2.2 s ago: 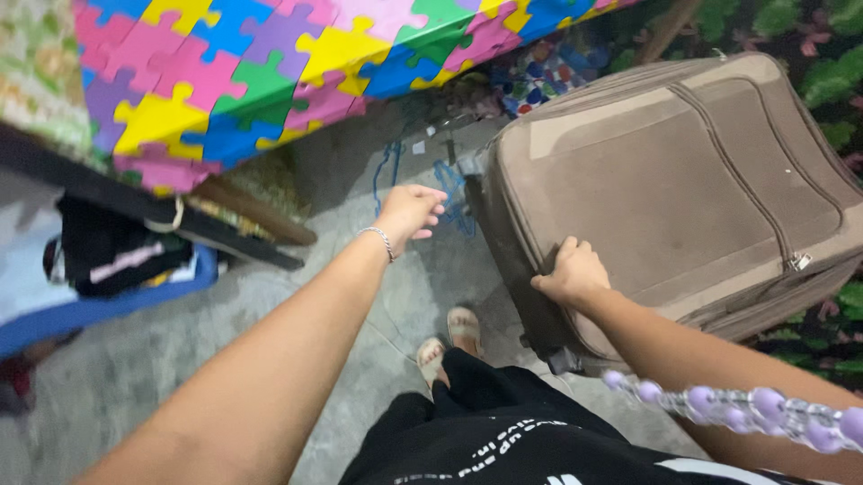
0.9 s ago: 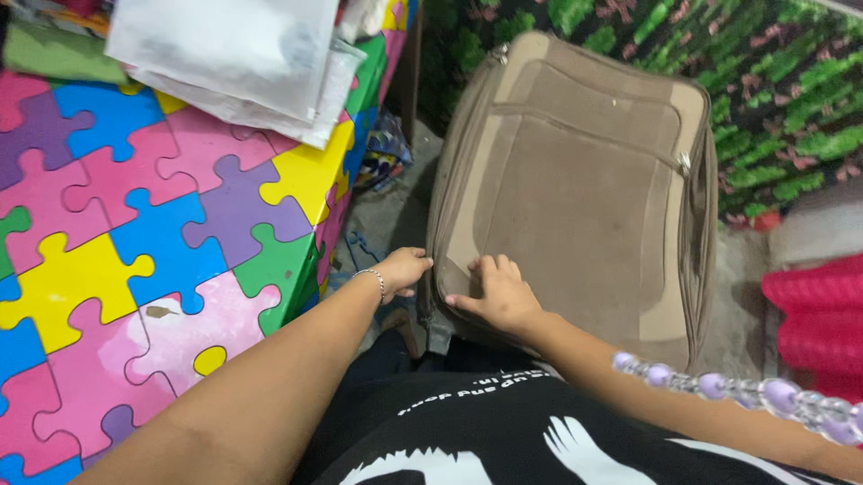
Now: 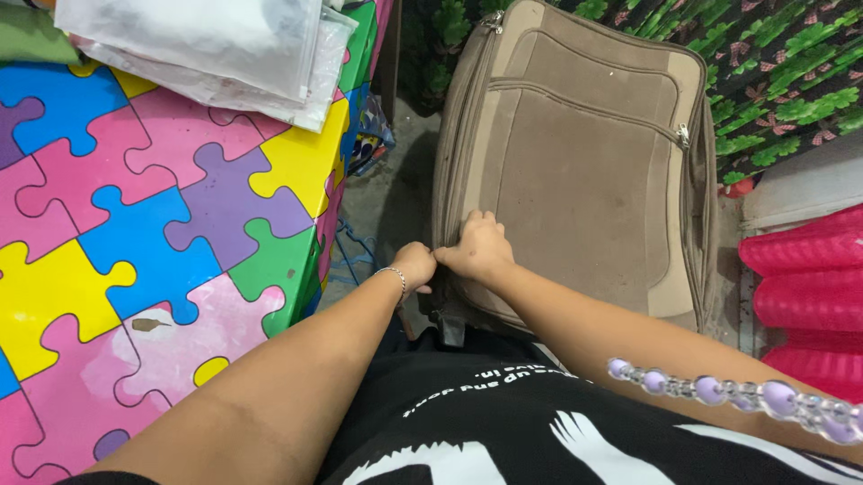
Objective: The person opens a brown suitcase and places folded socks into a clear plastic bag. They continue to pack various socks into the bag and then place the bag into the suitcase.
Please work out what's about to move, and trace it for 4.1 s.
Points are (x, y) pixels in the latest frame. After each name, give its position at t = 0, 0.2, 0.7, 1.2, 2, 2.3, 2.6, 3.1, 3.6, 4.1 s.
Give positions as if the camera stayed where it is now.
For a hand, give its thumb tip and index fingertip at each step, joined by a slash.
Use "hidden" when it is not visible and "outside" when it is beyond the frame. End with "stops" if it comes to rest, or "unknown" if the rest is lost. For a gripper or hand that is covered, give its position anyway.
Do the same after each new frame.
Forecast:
left hand: (438, 252)/(437, 258) (446, 250)/(425, 253) (443, 242)/(426, 231) (445, 220)/(441, 200) (442, 214)/(441, 213) (444, 212)/(439, 207) (443, 89)/(440, 81) (483, 2)/outside (494, 1)/outside (491, 0)/(496, 5)
right hand: (437, 257)/(474, 226) (438, 261)/(478, 224) (443, 255)/(478, 216) (443, 256)/(471, 223) (511, 264)/(506, 265) (527, 250)/(522, 252) (538, 161)/(529, 154) (507, 54)/(506, 23) (495, 84)/(493, 41) (495, 92)/(494, 45)

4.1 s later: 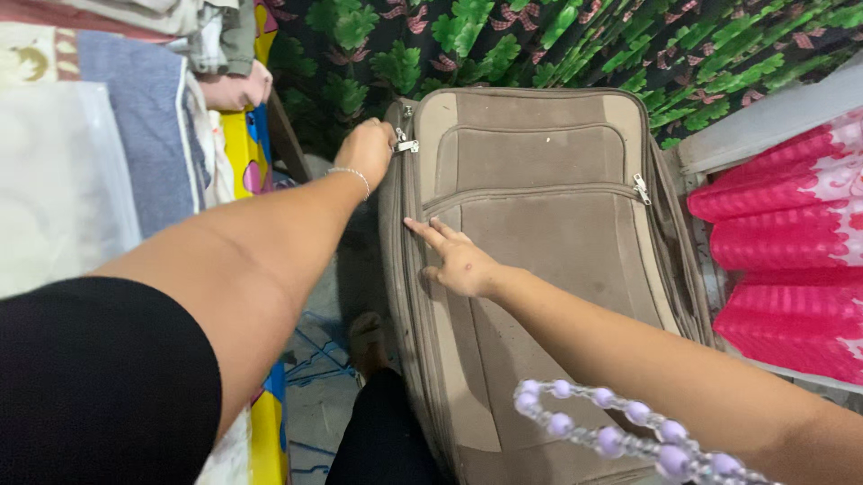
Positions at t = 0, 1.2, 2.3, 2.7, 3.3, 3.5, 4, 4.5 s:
brown fabric suitcase: (542, 283) (542, 283) (542, 283) (515, 287) (507, 269) (513, 276) (513, 287) (503, 279)
left hand: (385, 140)/(391, 141) (386, 442)/(390, 435) outside outside outside outside outside outside
right hand: (429, 276)/(409, 219) (453, 383)/(432, 347) outside outside outside outside outside outside

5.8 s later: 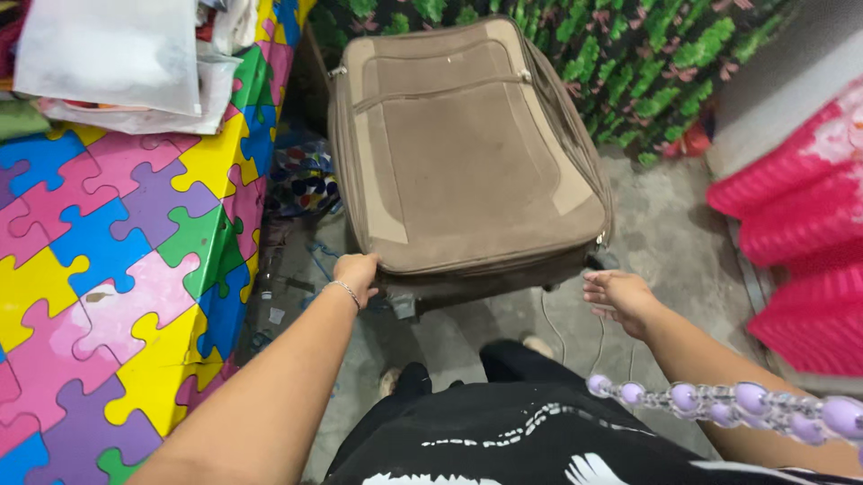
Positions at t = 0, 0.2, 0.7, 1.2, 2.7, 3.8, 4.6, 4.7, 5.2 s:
brown fabric suitcase: (465, 162) (464, 153) (427, 150) (452, 158) (467, 133) (492, 138) (488, 155) stops
left hand: (379, 257)/(375, 262) (393, 235)/(364, 223) (404, 226)/(371, 216) (382, 233)/(360, 248) (587, 241)/(571, 194) (592, 194)/(576, 194) (615, 132)/(597, 136) (606, 138)/(594, 144) (522, 122)/(502, 131)
right hand: (594, 277)/(586, 278) (605, 238)/(595, 239) (593, 197)/(585, 207) (584, 228)/(582, 218) (590, 223)/(596, 221) (635, 142)/(628, 140) (609, 47)/(605, 54) (605, 41)/(601, 49) (530, 20)/(526, 29)

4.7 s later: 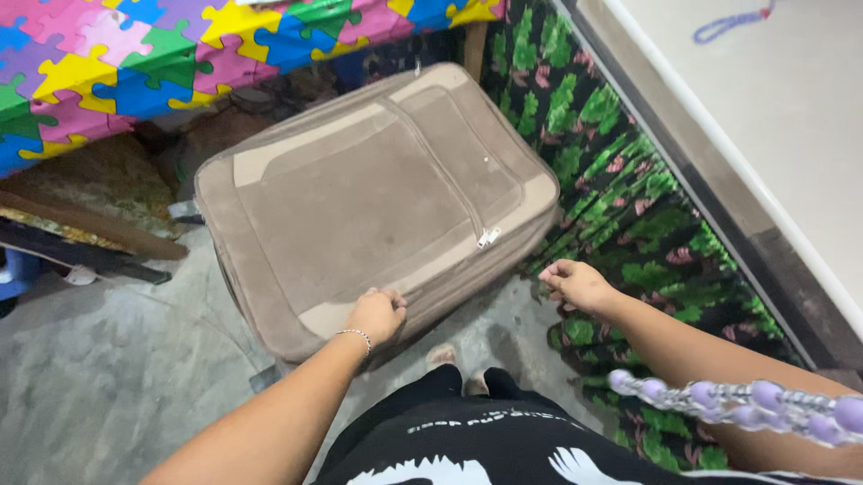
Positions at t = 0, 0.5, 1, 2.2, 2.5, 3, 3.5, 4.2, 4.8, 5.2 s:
brown fabric suitcase: (374, 216) (374, 216) (374, 216) (387, 217) (393, 216) (393, 225) (384, 208) (349, 183) (363, 189) (352, 176)
left hand: (400, 313)/(399, 305) (372, 210)/(363, 197) (379, 188)/(366, 180) (410, 81)/(413, 67) (418, 84)/(419, 67) (421, 84)/(421, 65) (418, 51)/(418, 28) outside (447, 25)/outside outside
right hand: (544, 279)/(543, 282) (539, 183)/(532, 186) (526, 106)/(521, 110) (483, 88)/(474, 82) (455, 57)/(437, 48) (481, 76)/(474, 69) (557, 194)/(545, 188) (546, 202)/(545, 189) (542, 238)/(541, 236) (529, 231)/(532, 230)

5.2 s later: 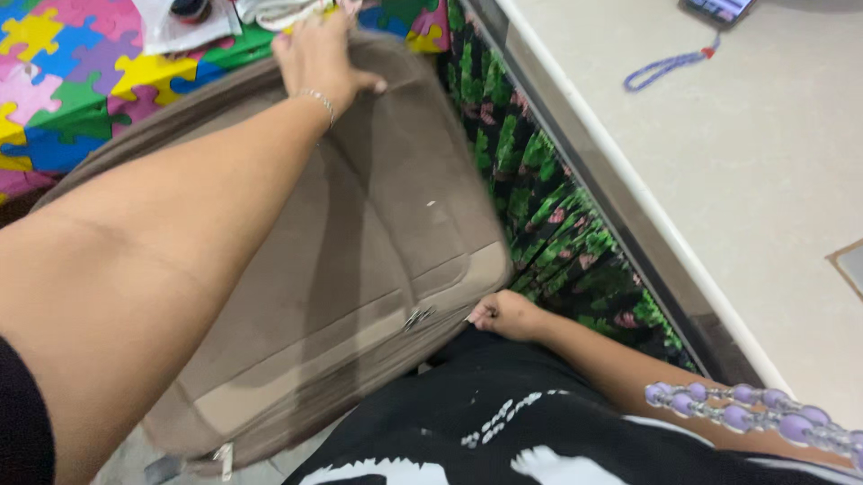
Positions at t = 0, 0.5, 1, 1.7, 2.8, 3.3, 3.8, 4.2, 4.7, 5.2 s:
brown fabric suitcase: (297, 256) (323, 246) (338, 186) (325, 272) (354, 219) stops
left hand: (382, 89)/(350, 28) (394, 74)/(385, 11) unknown
right hand: (476, 326)/(481, 323) (440, 84)/(427, 9) (546, 16)/outside outside/(508, 473) (488, 449)/(465, 401) (371, 378)/(368, 353) (239, 328)/(237, 319) (206, 275)/(210, 268) (208, 230)/(214, 230) (126, 174)/(141, 175)

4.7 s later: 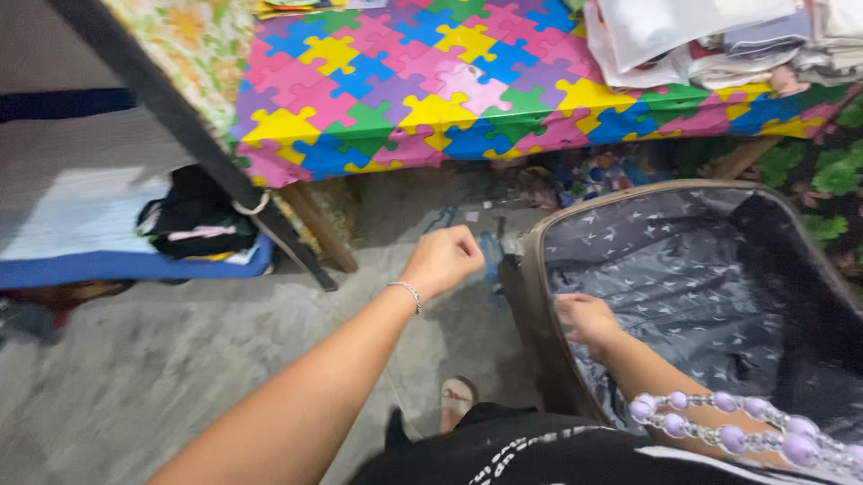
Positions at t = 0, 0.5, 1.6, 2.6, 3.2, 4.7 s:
brown fabric suitcase: (701, 317) (701, 317) (656, 305) (658, 293) (654, 277) (730, 265)
left hand: (478, 260)/(472, 258) (492, 195)/(492, 197) (579, 185)/(574, 181) (601, 163)/(604, 152) (600, 169)/(605, 163) (662, 170)/(664, 169)
right hand: (562, 303)/(556, 300) (526, 235)/(520, 232) (641, 417)/(665, 430) (677, 426)/(696, 450) (617, 338)/(619, 347) (727, 340)/(729, 335)

